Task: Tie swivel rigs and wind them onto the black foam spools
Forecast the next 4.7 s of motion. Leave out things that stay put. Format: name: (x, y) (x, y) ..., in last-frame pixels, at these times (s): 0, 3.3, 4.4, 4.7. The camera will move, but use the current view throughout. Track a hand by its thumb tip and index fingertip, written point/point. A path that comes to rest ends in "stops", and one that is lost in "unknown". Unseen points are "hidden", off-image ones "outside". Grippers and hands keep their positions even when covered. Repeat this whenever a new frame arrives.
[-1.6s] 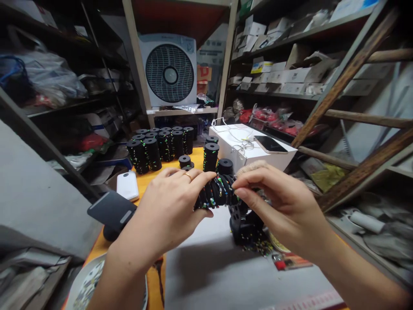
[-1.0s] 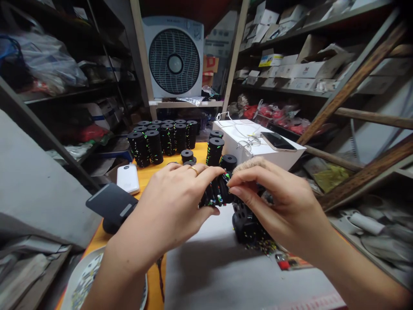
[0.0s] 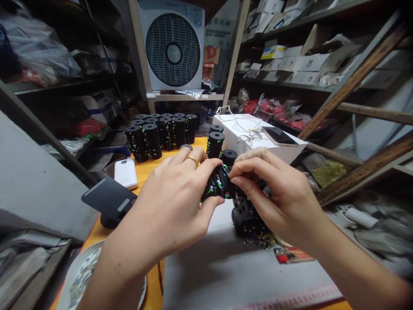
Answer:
stack of black foam spools with green beads: (214, 183) (203, 187) stops
left hand: (219, 193)/(220, 167) (125, 174)/(144, 163) unknown

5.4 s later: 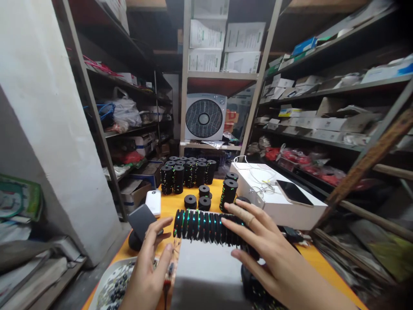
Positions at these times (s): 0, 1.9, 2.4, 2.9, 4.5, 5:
stack of black foam spools with green beads: (209, 227) (132, 185) (205, 162) (215, 171) (210, 175) (210, 175)
left hand: (169, 239)/(170, 220) (106, 185)/(122, 171) (202, 161)/(207, 154) (212, 170)/(216, 164) (200, 188)/(203, 182) (221, 194)/(222, 190)
right hand: (239, 248)/(225, 224) (140, 203)/(150, 184) (202, 169)/(207, 166) (213, 178)/(216, 177) (181, 220)/(184, 212) (244, 168)/(239, 173)

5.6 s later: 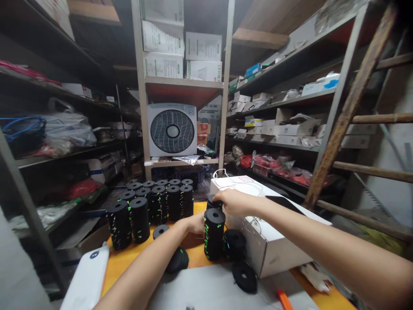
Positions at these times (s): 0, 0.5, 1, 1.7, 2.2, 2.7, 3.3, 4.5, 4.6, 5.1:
stack of black foam spools with green beads: (214, 205) (188, 178) hidden outside hidden hidden hidden outside outside outside
left hand: (215, 220)/(217, 219) (191, 190)/(191, 180) unknown

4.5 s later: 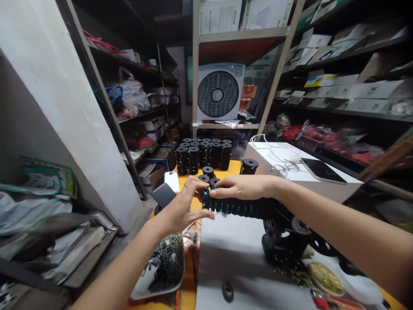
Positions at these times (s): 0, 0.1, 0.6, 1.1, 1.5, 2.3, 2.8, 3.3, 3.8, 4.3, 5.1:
left hand: (215, 214)/(209, 189) (213, 210)/(212, 189) (213, 208)/(214, 189) (226, 196)/(222, 187) (224, 196)/(222, 192) (233, 210)/(225, 190) (247, 211)/(235, 188) (241, 217)/(236, 192) (245, 222)/(233, 189) (243, 217)/(234, 193) (249, 216)/(241, 193)
right hand: (210, 195)/(215, 200) (210, 193)/(214, 198) (211, 205)/(217, 197) (220, 203)/(229, 199) (221, 192)/(226, 202) (232, 205)/(230, 195) (247, 194)/(240, 192) (253, 210)/(242, 193) (253, 167)/(238, 190) (249, 202)/(239, 190) (256, 200)/(245, 193)

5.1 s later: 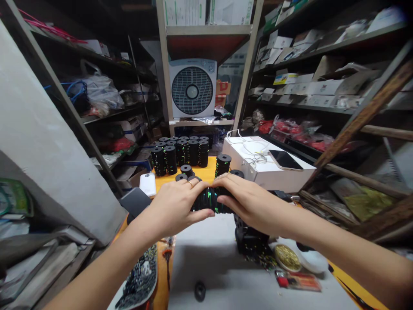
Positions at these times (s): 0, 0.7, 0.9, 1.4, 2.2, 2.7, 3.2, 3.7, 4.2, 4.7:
stack of black foam spools with green beads: (208, 200) (209, 200) (209, 199) (208, 199) (208, 199) (210, 199) (211, 198) (213, 199) (217, 198) (217, 197)
left hand: (213, 213)/(208, 190) (213, 214)/(208, 190) (213, 214)/(208, 190) (214, 215)/(208, 190) (221, 216)/(212, 183) (217, 214)/(211, 184) (219, 212)/(212, 186) (237, 211)/(215, 190) (229, 212)/(221, 185) (230, 217)/(222, 184)
right hand: (219, 197)/(211, 191) (217, 198)/(214, 195) (217, 206)/(212, 197) (223, 211)/(212, 187) (222, 210)/(212, 186) (234, 174)/(222, 174) (236, 209)/(219, 197) (246, 207)/(225, 191) (243, 185)/(228, 179) (238, 205)/(224, 184)

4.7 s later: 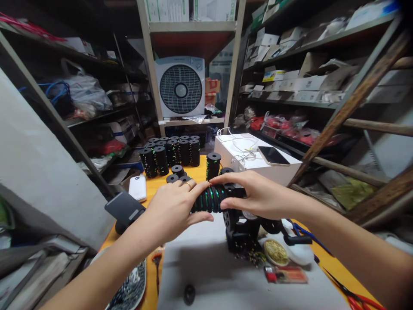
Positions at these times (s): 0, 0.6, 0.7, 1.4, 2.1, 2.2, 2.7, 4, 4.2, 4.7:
left hand: (215, 217)/(208, 184) (214, 199)/(207, 182) (213, 196)/(208, 186) (215, 202)/(209, 186) (215, 202)/(209, 186) (215, 202)/(209, 185) (215, 202)/(208, 185) (219, 207)/(212, 185) stops
right hand: (221, 205)/(208, 185) (230, 176)/(220, 176) (222, 189)/(215, 184) (227, 192)/(224, 172) (239, 174)/(223, 173) (224, 168)/(216, 171) (217, 196)/(206, 185) (224, 208)/(220, 185) (223, 196)/(217, 185) (218, 184)/(213, 187)

